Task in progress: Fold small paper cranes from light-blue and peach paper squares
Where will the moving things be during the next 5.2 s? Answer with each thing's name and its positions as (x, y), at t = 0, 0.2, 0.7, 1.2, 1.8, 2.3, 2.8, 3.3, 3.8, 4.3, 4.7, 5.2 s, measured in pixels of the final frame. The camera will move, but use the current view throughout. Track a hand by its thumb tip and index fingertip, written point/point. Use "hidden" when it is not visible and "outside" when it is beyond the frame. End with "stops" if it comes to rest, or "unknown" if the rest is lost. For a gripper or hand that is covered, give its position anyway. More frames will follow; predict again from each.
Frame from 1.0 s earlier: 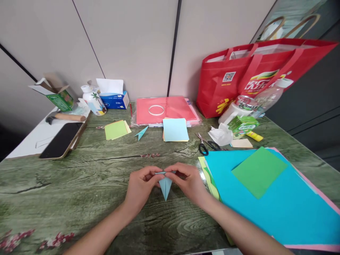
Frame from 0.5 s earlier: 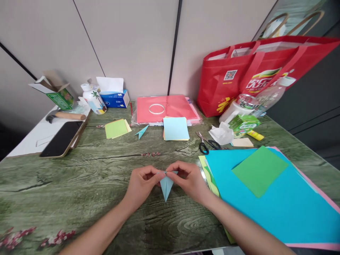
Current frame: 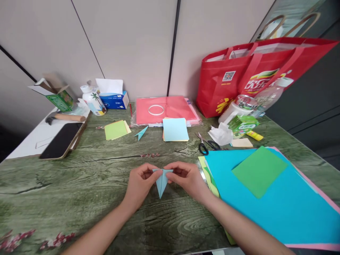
folded light-blue paper piece: (161, 181) (162, 181) (162, 186) (162, 179) (161, 175) (169, 180) (161, 174) (162, 166) (163, 167) (158, 170) (158, 166) (158, 167)
left hand: (163, 171)/(162, 174) (164, 174)/(164, 172) (166, 176)/(165, 179) (163, 171)/(160, 178) (161, 169)/(158, 174) (168, 177)/(164, 185) (159, 169)/(158, 173) (159, 175)/(165, 178) (164, 171)/(165, 175) (164, 170)/(163, 169) (164, 170)/(163, 172) (163, 170)/(164, 173)
right hand: (166, 175)/(166, 171) (166, 175)/(166, 172) (166, 178)/(166, 174) (158, 193)/(157, 186) (156, 189)/(157, 189) (156, 189)/(158, 195) (158, 187)/(156, 183) (173, 165)/(170, 164) (167, 175)/(170, 169) (166, 173)/(164, 170) (165, 172)/(167, 173) (164, 174)/(165, 176)

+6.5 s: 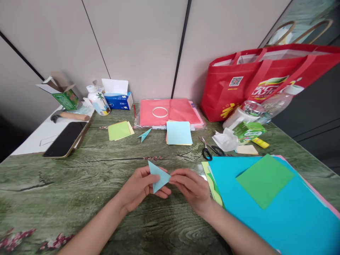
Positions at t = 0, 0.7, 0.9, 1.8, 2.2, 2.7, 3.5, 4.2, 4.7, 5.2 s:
folded light-blue paper piece: (159, 176) (159, 179) (159, 179) (161, 181) (161, 185) (163, 180) (162, 179) (162, 175) (166, 177) (170, 176)
left hand: (164, 177)/(168, 174) (161, 178)/(165, 174) (161, 179)/(165, 175) (166, 180)/(165, 178) (162, 184)/(162, 178) (171, 184)/(171, 177) (168, 180)/(167, 176) (168, 178)/(166, 175) (169, 180)/(165, 181) (169, 177)/(168, 182)
right hand: (174, 181)/(168, 181) (174, 182)/(174, 175) (174, 182)/(174, 175) (175, 182)/(170, 171) (174, 185)/(166, 178) (176, 180)/(174, 174) (172, 179)/(172, 182) (169, 181)/(167, 170) (166, 183)/(166, 178) (169, 180)/(169, 177)

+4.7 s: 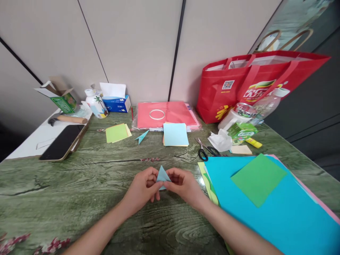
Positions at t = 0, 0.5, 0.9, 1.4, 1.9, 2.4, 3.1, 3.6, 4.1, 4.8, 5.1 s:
folded light-blue paper piece: (163, 177) (166, 176) (166, 176) (167, 176) (168, 174) (169, 176) (166, 179) (165, 185) stops
left hand: (166, 181)/(162, 181) (165, 178)/(164, 182) (165, 179)/(166, 184) (169, 182)/(163, 188) (167, 181)/(164, 188) (171, 181)/(164, 188) (168, 181)/(165, 184) (168, 186)/(163, 187) (167, 182)/(162, 183) stops
right hand: (162, 184)/(162, 178) (165, 180)/(165, 177) (165, 179)/(167, 175) (165, 179)/(166, 175) (167, 177)/(169, 173) (167, 177)/(169, 174) (165, 182)/(168, 179) stops

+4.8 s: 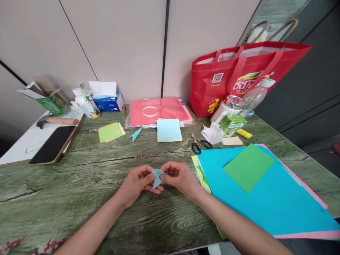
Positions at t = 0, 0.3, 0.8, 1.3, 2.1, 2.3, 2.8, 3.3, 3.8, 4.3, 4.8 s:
folded light-blue paper piece: (157, 178) (157, 179) (162, 165) (161, 164) (164, 165) (163, 165) (163, 165) (156, 165) (157, 168) (156, 176) (159, 168)
left hand: (160, 175)/(158, 177) (160, 174)/(156, 177) (160, 173)/(155, 173) (157, 172)/(155, 172) (154, 179)/(158, 173) (153, 179)/(155, 172) (158, 178)/(155, 167) (154, 168)/(152, 167) (154, 169)/(154, 168) (156, 170)/(157, 171) (158, 177)/(159, 175)
right hand: (159, 178)/(160, 175) (157, 179)/(159, 175) (161, 168)/(164, 166) (161, 169)/(165, 167) (158, 171)/(161, 167) (158, 172)/(160, 169) (158, 172)/(160, 168) (157, 171)/(160, 170) (155, 176)/(157, 172) (154, 181)/(159, 178) (155, 175)/(157, 170)

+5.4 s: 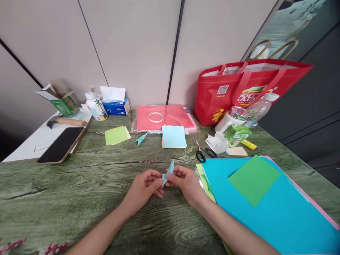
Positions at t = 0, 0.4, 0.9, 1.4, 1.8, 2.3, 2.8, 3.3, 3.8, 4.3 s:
folded light-blue paper piece: (168, 172) (170, 175) (170, 172) (165, 178) (166, 178) (165, 180) stops
left hand: (166, 180)/(163, 180) (166, 179)/(162, 177) (169, 184)/(164, 176) (166, 185)/(167, 188) (165, 184)/(166, 191) (163, 185)/(166, 191) (165, 186)/(167, 190) (168, 186)/(169, 196) (167, 182)/(162, 194) (165, 185)/(165, 196)

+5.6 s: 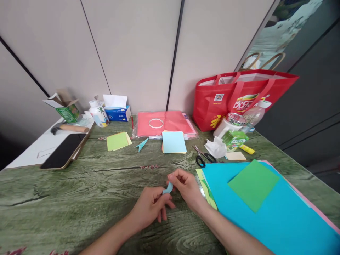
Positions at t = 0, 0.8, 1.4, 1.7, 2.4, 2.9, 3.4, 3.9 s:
folded light-blue paper piece: (168, 188) (170, 190) (167, 177) (152, 162) (142, 152) (142, 149) stops
left hand: (173, 195)/(173, 208) (174, 197)/(171, 204) (167, 186)/(165, 196) (154, 171)/(154, 175) (145, 164)/(146, 162) (149, 169)/(152, 159) (150, 170)/(154, 162) (151, 171)/(154, 163)
right hand: (168, 174)/(171, 182) (169, 175)/(174, 185) (165, 181)/(168, 185) (176, 168)/(173, 167) (174, 165)/(172, 157) stops

